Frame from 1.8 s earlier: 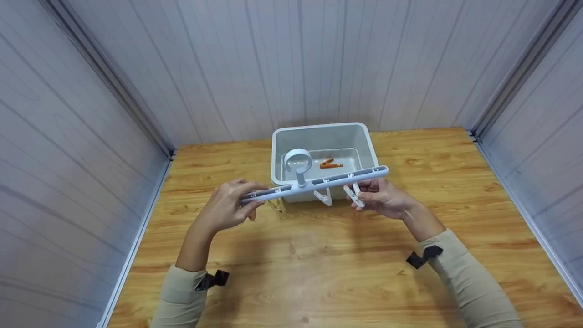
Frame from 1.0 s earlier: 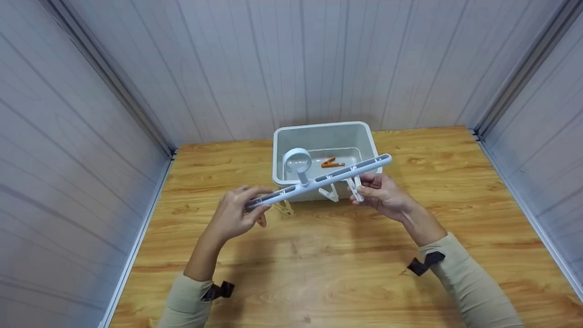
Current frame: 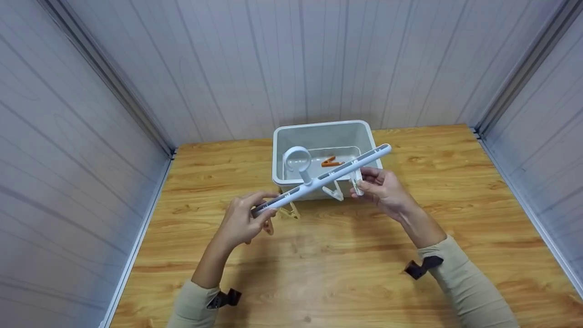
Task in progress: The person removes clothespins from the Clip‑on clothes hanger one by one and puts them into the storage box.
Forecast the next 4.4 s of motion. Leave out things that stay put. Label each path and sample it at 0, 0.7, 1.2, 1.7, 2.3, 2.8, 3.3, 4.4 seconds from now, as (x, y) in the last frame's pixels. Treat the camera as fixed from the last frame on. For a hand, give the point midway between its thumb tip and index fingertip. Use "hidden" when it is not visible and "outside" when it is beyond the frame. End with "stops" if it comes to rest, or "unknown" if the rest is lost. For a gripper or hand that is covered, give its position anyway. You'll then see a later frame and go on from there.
white clip-on clothes hanger: (320, 181) (317, 183) (316, 186) (316, 190) (317, 186) (317, 183) (305, 176) (269, 174)
white clothespin: (356, 183) (358, 186) (354, 186) (357, 185) (359, 183) (361, 180) (364, 173) (366, 152)
white clothespin: (335, 192) (327, 195) (326, 197) (335, 204) (334, 200) (335, 196) (324, 189) (288, 182)
orange clothespin: hidden hidden hidden (232, 250) (242, 249) (246, 249) (241, 247) (219, 252)
left hand: (276, 203) (270, 201) (268, 203) (268, 207) (272, 207) (272, 206) (263, 204) (233, 206)
right hand: (351, 176) (351, 181) (348, 185) (353, 183) (354, 176) (357, 171) (360, 169) (362, 152)

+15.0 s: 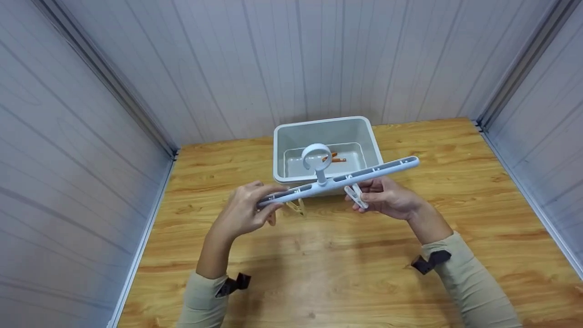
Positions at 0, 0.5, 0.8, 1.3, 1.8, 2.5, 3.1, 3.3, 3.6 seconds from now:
white clip-on clothes hanger: (335, 183) (334, 177) (336, 174) (336, 174) (337, 172) (326, 167) (302, 160) (298, 161) hidden
white clothespin: (356, 197) (355, 190) (354, 185) (353, 181) (354, 178) (361, 171) (368, 166) (368, 163) hidden
orange clothespin: hidden hidden hidden (269, 250) (272, 248) (266, 245) (251, 245) (249, 246) hidden
left hand: (283, 196) (285, 196) (291, 197) (296, 201) (297, 201) (288, 197) (269, 195) (265, 195) unknown
right hand: (350, 193) (348, 185) (347, 178) (348, 174) (348, 172) (356, 167) (365, 163) (365, 160) unknown

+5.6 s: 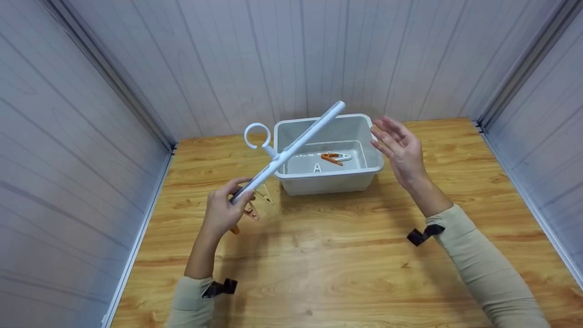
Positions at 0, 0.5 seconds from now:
white clip-on clothes hanger: (286, 155) (297, 161)

